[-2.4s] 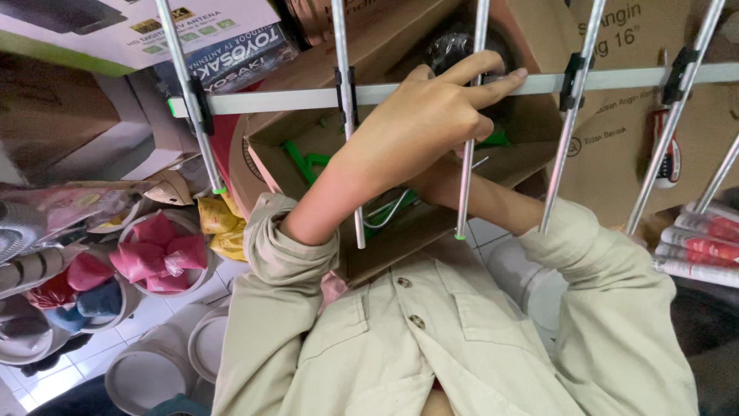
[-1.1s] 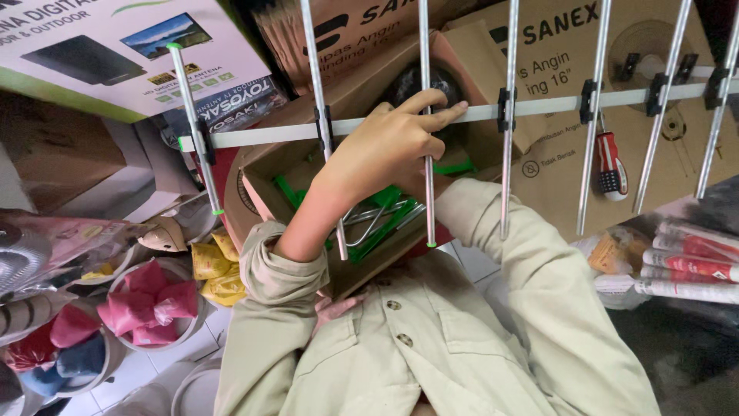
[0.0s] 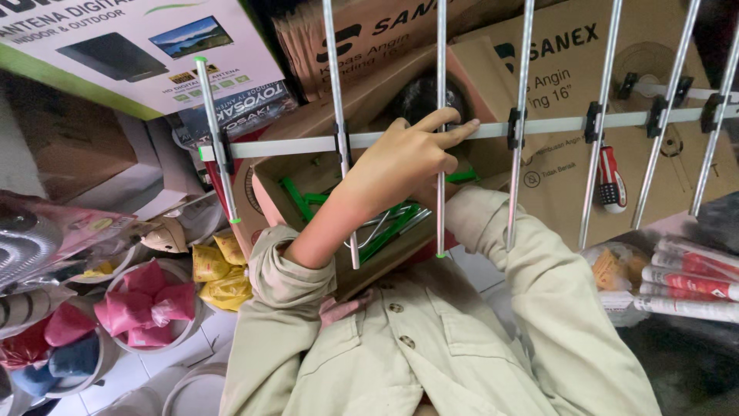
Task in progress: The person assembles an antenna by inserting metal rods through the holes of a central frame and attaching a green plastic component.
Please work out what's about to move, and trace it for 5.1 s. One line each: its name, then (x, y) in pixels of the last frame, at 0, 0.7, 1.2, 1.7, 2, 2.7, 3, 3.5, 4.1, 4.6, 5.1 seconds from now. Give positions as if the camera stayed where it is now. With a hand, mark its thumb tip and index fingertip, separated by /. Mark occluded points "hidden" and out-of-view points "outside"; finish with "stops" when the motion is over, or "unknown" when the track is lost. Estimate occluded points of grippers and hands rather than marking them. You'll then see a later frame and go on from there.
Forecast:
aluminium antenna frame with rods: (516, 127) (521, 122) (524, 120) (521, 126) (518, 129) (536, 162) (528, 155) (525, 158) (525, 156) (528, 160) (532, 153)
small green end cap: hidden hidden (473, 243) (442, 259) (421, 270) (370, 297) (377, 290) (370, 294) (369, 292) (368, 287) (373, 285)
left hand: (426, 197)/(443, 177) (437, 174)/(439, 167) (442, 176)/(442, 169) (435, 180)/(441, 171) (436, 175)/(440, 169) (467, 184)/(461, 183) (460, 180)/(463, 178) (459, 181)/(465, 177) (462, 176)/(476, 157) (461, 180)/(463, 177) (472, 176)/(473, 168)
right hand: (379, 165)/(370, 146) (384, 183)/(376, 164) (472, 254)/(475, 235) (449, 279)/(451, 270) (405, 289)/(396, 282) (375, 303)/(378, 298) (378, 296)/(385, 291) (376, 297)/(378, 292) (370, 296)/(378, 291) (370, 285)/(373, 273) (374, 284)/(372, 276)

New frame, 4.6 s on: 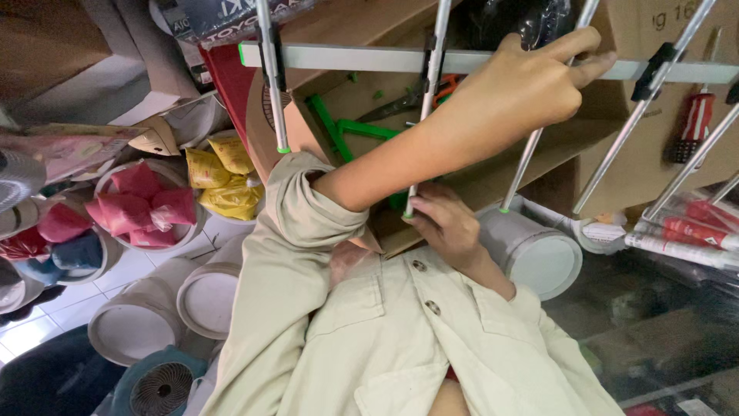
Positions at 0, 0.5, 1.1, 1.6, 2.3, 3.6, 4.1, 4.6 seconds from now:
aluminium antenna frame with rods: (654, 72) (659, 62) (664, 54) (664, 57) (657, 57) (664, 50) (665, 53) (660, 62)
small green end cap: (408, 215) (414, 213) (422, 211) (423, 211) (414, 208) (400, 210) (404, 208) (402, 217)
left hand: (548, 94)/(550, 90) (561, 90)/(563, 80) (576, 74)/(587, 50) (586, 72)/(598, 45) (572, 76)/(581, 59) (541, 121)/(539, 94) (526, 111)/(529, 103) (519, 109)/(524, 111)
right hand: (409, 213)/(417, 200) (414, 212)/(416, 203) (385, 200)/(379, 189) (400, 176)/(394, 161) (426, 146)/(422, 122) (492, 72)/(503, 41) (491, 78)/(495, 50) (477, 157)/(482, 142)

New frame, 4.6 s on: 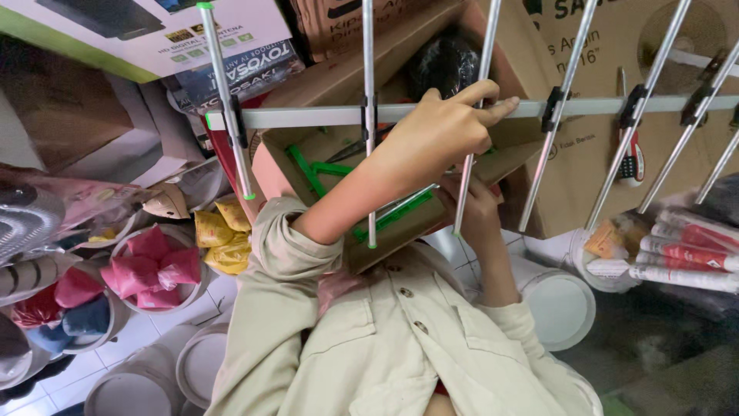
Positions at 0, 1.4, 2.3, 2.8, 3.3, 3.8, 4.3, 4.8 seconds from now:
aluminium antenna frame with rods: (553, 109) (541, 96) (545, 101) (536, 94) (546, 109) (542, 123) (537, 101) (579, 54)
small green end cap: (372, 245) (385, 250) (390, 250) (391, 260) (382, 258) (364, 254) (363, 243) hidden
small green end cap: hidden (517, 234) (520, 231) (558, 227) (546, 238) (517, 240) (517, 221) (514, 182)
left hand: (457, 151)/(461, 152) (446, 154)/(466, 142) (446, 157)/(464, 150) (446, 161)/(460, 149) (453, 174)/(462, 160) (458, 174)/(454, 169) (448, 172)/(497, 138) (544, 38)/outside
right hand: (442, 194)/(444, 180) (521, 233)/(526, 233) (519, 238)/(510, 219) (575, 208)/(552, 202) (489, 152)/(476, 135) (497, 155)/(483, 109) (599, 93)/(569, 78) (638, 55)/(594, 36)

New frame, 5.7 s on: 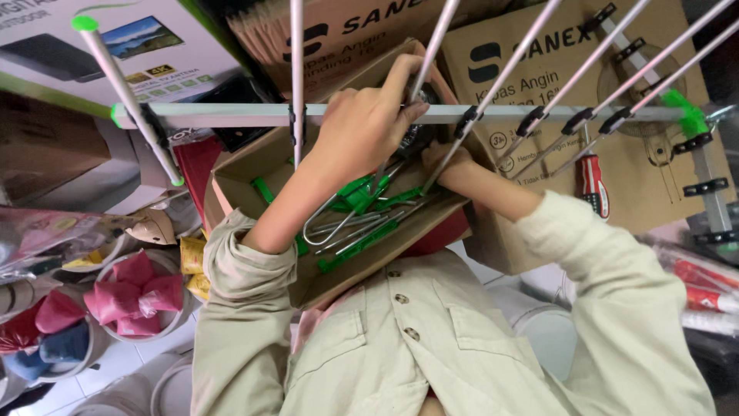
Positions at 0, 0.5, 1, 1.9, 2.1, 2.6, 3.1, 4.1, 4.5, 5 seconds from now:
aluminium antenna frame with rods: (468, 116) (456, 121) (451, 131) (468, 131) (468, 132) (465, 131) (461, 134) (452, 137) (460, 116) (416, 84)
small green end cap: hidden hidden hidden outside outside outside (510, 14) (517, 6) outside outside
left hand: (422, 106)/(417, 64) (422, 114)/(402, 97) (422, 104)/(405, 116) (428, 101)/(401, 125) (428, 104)/(397, 127) (426, 105)/(400, 127) (425, 110)/(400, 131) (425, 131)/(409, 120) (432, 108)/(409, 83) (341, 39)/(318, 33)
right hand: (428, 160)/(431, 159) (420, 162)/(422, 162) (453, 187)/(449, 182) outside outside (537, 5)/outside (517, 25)/(518, 7) (579, 126)/(562, 135) (595, 110)/(566, 113) (629, 81)/(587, 101)

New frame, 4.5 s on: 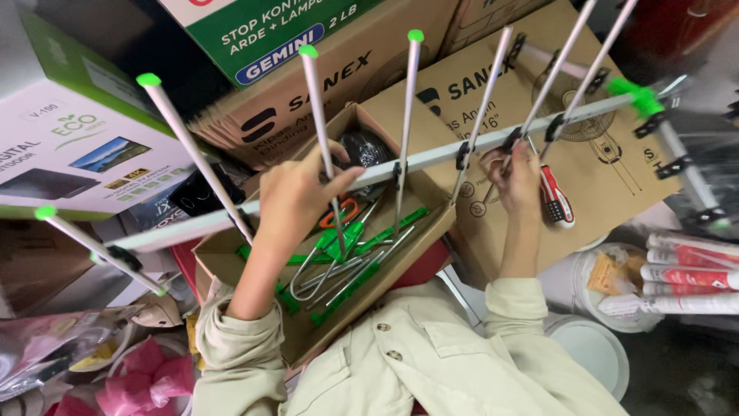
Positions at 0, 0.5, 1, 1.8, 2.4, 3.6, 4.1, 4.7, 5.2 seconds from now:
aluminium antenna frame with rods: (400, 169) (339, 157) (293, 227) (290, 217) (307, 220) (313, 231) (310, 230) (314, 229) (308, 231)
small green end cap: hidden hidden (327, 316) (324, 310) (322, 308) (343, 329) (340, 322) (337, 322) (331, 323)
small green end cap: (416, 36) (330, 56) (233, 79) hidden hidden (268, 100) hidden hidden hidden
left hand: (360, 173)/(337, 155) (258, 139)/(240, 137) (215, 206)/(208, 208) (382, 218)/(336, 205) (393, 233)/(353, 207) (406, 245)/(358, 221) (404, 236)/(356, 219) (401, 234)/(355, 220) (399, 233)/(356, 220)
right hand: (525, 141)/(503, 147) (526, 121)/(502, 140) (448, 190)/(434, 202) (435, 182)/(422, 203) (382, 254)/(382, 231) (409, 236)/(409, 246) (406, 238)/(400, 249) (401, 238)/(390, 248) (406, 236)/(392, 248)

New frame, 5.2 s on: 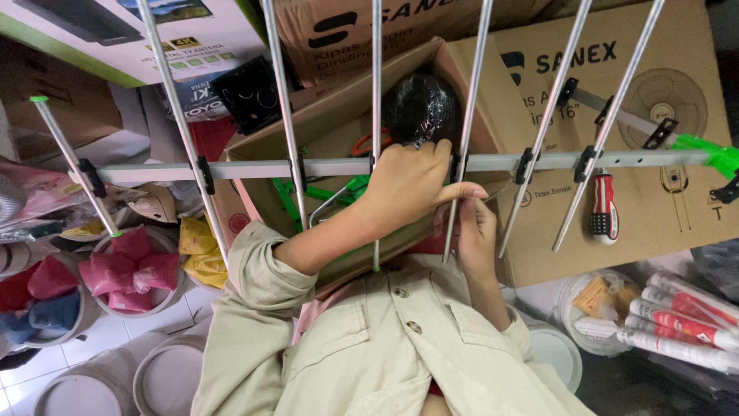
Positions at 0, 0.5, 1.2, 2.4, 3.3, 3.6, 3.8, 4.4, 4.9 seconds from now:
aluminium antenna frame with rods: (376, 165) (389, 134) (379, 137) (384, 145) (363, 161) stops
small green end cap: hidden (204, 241) (169, 223) (180, 222) (178, 233) (186, 233) stops
small green end cap: hidden hidden hidden outside (432, 17) (411, 24) stops
small green end cap: hidden hidden hidden hidden (639, 58) (598, 22) (554, 18) (554, 29) (554, 26)
left hand: (482, 195)/(430, 168) (492, 166)/(454, 138) (468, 174)/(440, 148) (462, 177)/(438, 153) (449, 189)/(420, 166) stops
right hand: (472, 201)/(448, 209) (452, 198)/(447, 185) (412, 162)/(409, 144) (433, 201)/(436, 194) (620, 61)/(643, 50) (589, 23)/(609, 13) (556, 17)/(565, 7) (569, 18)/(564, 17) (528, 57)/(553, 19)

